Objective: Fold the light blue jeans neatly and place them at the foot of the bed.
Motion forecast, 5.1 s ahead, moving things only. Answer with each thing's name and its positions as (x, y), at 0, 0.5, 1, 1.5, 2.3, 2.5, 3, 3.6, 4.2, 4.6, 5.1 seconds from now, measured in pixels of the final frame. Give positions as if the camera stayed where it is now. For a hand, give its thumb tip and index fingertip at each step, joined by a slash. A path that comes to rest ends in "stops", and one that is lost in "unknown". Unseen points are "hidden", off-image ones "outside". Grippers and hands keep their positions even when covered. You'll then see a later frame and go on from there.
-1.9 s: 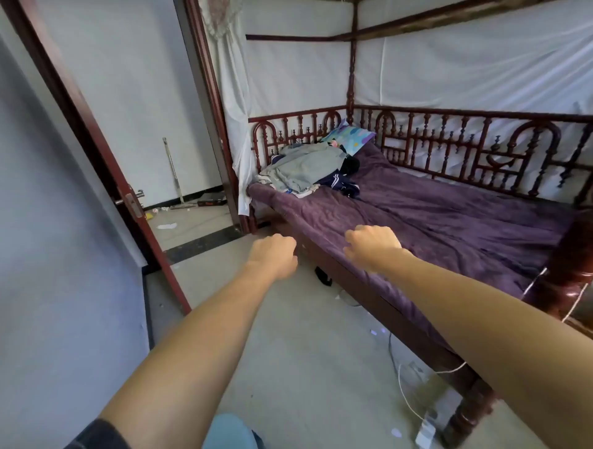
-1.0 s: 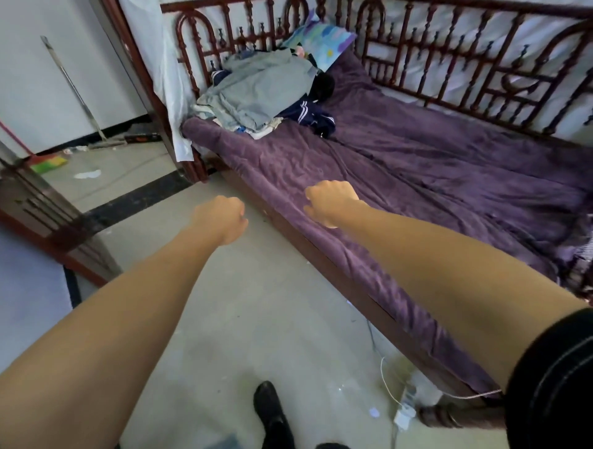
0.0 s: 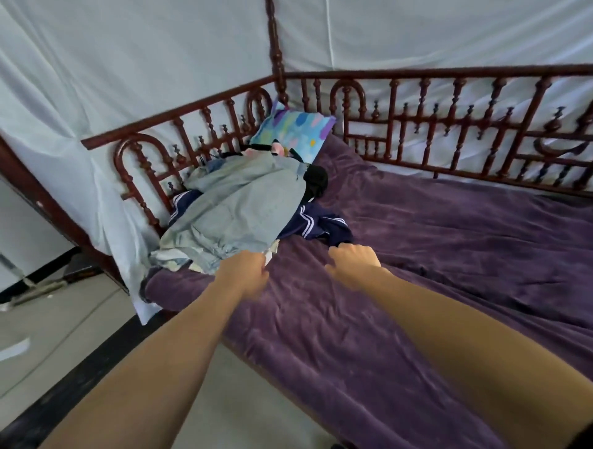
light blue jeans: (243, 209) (243, 209) (238, 206) (239, 203) (333, 281) (367, 330) (383, 355) (395, 359) (514, 408) (516, 395) (527, 398)
left hand: (266, 268)/(260, 266) (222, 226)/(221, 228) (201, 237)/(212, 217) (207, 212)/(216, 208) (324, 227)/(341, 227) (386, 267)/(404, 265) (428, 362)/(427, 341) (427, 324)/(423, 329) outside (512, 346)/(515, 333) (532, 350)/(531, 346)
right hand: (325, 262)/(335, 259) (285, 218)/(293, 219) (240, 226)/(249, 215) (257, 219)/(259, 221) (422, 273)/(427, 282) (505, 363)/(509, 376) outside outside outside outside outside

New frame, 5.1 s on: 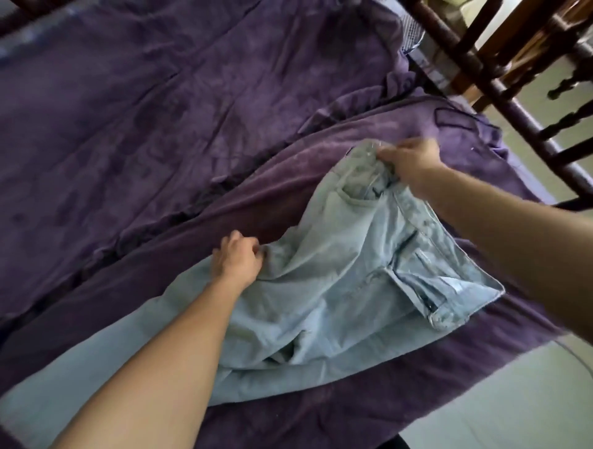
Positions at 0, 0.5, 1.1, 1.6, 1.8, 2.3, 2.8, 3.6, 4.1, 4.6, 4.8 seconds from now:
light blue jeans: (292, 301) (300, 265) (284, 281) (253, 295) (219, 291) (153, 305) (192, 328) (254, 325) (222, 357) (188, 359) (210, 346)
left hand: (259, 247)/(256, 238) (288, 231)/(286, 222) (300, 348)/(301, 328) (51, 402)/(38, 390) (56, 378)/(49, 383) outside (10, 438)/(7, 440) outside/(161, 442) outside outside outside/(98, 440)
right hand: (373, 150)/(382, 156) (409, 198)/(422, 189) (464, 277)/(473, 252) (192, 303)/(192, 286) (149, 294)/(143, 270) (112, 291)/(112, 269) (199, 389)/(198, 374) (297, 416)/(293, 380) (224, 403)/(221, 390) (170, 358)/(166, 335) (189, 418)/(191, 378)

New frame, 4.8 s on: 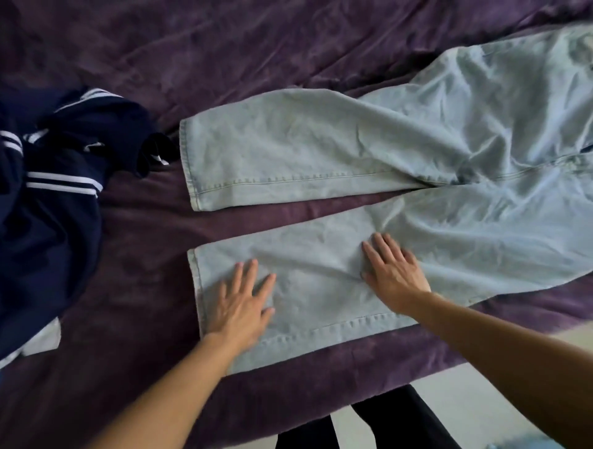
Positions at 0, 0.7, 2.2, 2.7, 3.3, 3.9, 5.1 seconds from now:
light blue jeans: (426, 194) (436, 192) (450, 123) (434, 121) (386, 137) (373, 146) (502, 107)
left hand: (270, 300)/(268, 266) (504, 310)/(489, 274) (406, 126)/(398, 105) (265, 342)/(262, 278) (156, 136)/(163, 155) (184, 171)/(177, 178) (376, 112)/(362, 107)
right hand: (363, 269)/(367, 235) outside (539, 87)/(536, 62) (403, 144)/(381, 132) (371, 114)/(372, 100) (338, 109)/(341, 76) (518, 121)/(518, 96)

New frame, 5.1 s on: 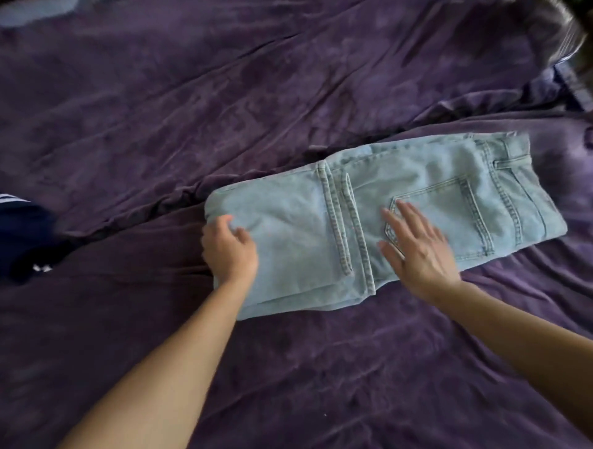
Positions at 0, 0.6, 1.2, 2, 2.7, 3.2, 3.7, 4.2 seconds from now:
light blue jeans: (366, 222) (364, 223) (370, 217) (287, 233) (291, 239) (355, 262) outside outside
left hand: (238, 226)/(228, 218) (241, 248)/(220, 234) (355, 261)/(336, 186) (140, 259)/(134, 256) (220, 189)/(201, 195) (291, 180)/(262, 175) (560, 200)/(522, 212) outside/(592, 248)
right hand: (382, 239)/(387, 209) (355, 235)/(362, 211) (498, 196)/(501, 205) (229, 273)/(236, 253) (327, 181)/(362, 162) (427, 223)/(472, 199) outside outside

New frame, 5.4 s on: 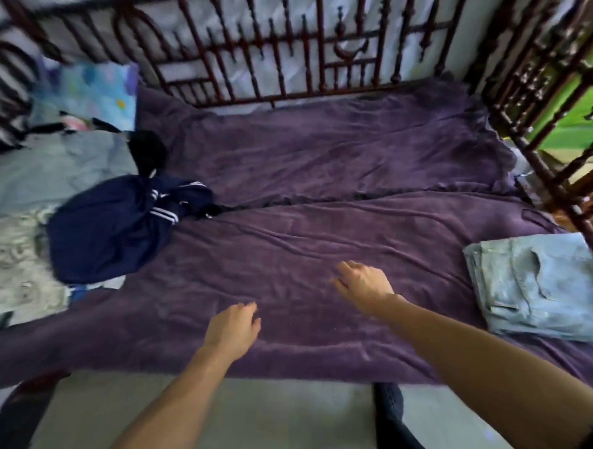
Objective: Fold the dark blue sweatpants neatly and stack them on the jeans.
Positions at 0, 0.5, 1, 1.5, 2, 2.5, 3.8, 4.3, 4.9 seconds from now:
dark blue sweatpants with white stripes: (120, 225) (120, 225) (120, 225) (110, 217) (111, 219) (163, 280) (328, 283) (340, 283) (370, 275)
left hand: (259, 312)/(256, 307) (140, 267)/(141, 264) (60, 250)/(64, 245) (46, 227)/(62, 209) (88, 195)/(92, 199) (169, 228)/(160, 232) (297, 295)/(304, 290) (356, 292)/(383, 279) (377, 258)/(379, 243)
right hand: (332, 277)/(337, 268) (210, 238)/(219, 230) (137, 234)/(148, 226) (75, 253)/(101, 242) (160, 218)/(162, 215) (206, 263)/(228, 286) (366, 338)/(368, 340) (402, 322)/(409, 329) (436, 269)/(457, 283)

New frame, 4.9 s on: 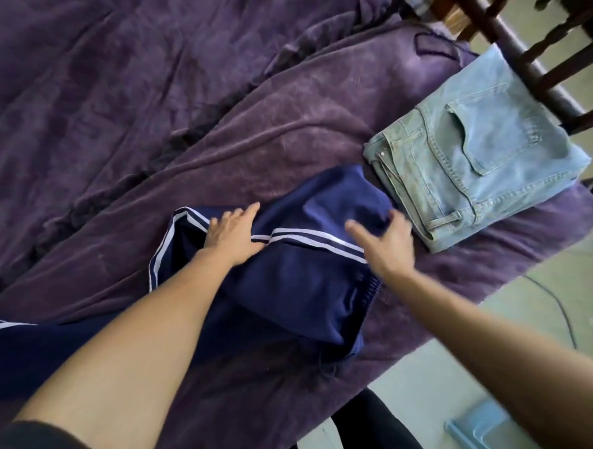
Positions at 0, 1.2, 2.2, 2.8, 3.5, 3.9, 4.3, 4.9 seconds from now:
dark blue sweatpants with white stripes: (269, 282) (209, 254) (124, 309) (99, 312) (128, 336) (181, 321) (196, 343) (228, 334)
left hand: (264, 241)/(255, 211) (233, 316)/(223, 299) outside (30, 383)/(34, 356) (49, 413)/(35, 386) (32, 447)/(47, 410) (181, 437)/(180, 396) (255, 425)/(256, 406)
right hand: (349, 223)/(380, 218) (359, 234)/(378, 243) (116, 287)/(118, 279) (126, 358)/(136, 351) (168, 390)/(158, 354) (206, 396)/(192, 360) (323, 339)/(329, 316) (418, 312)/(454, 291)

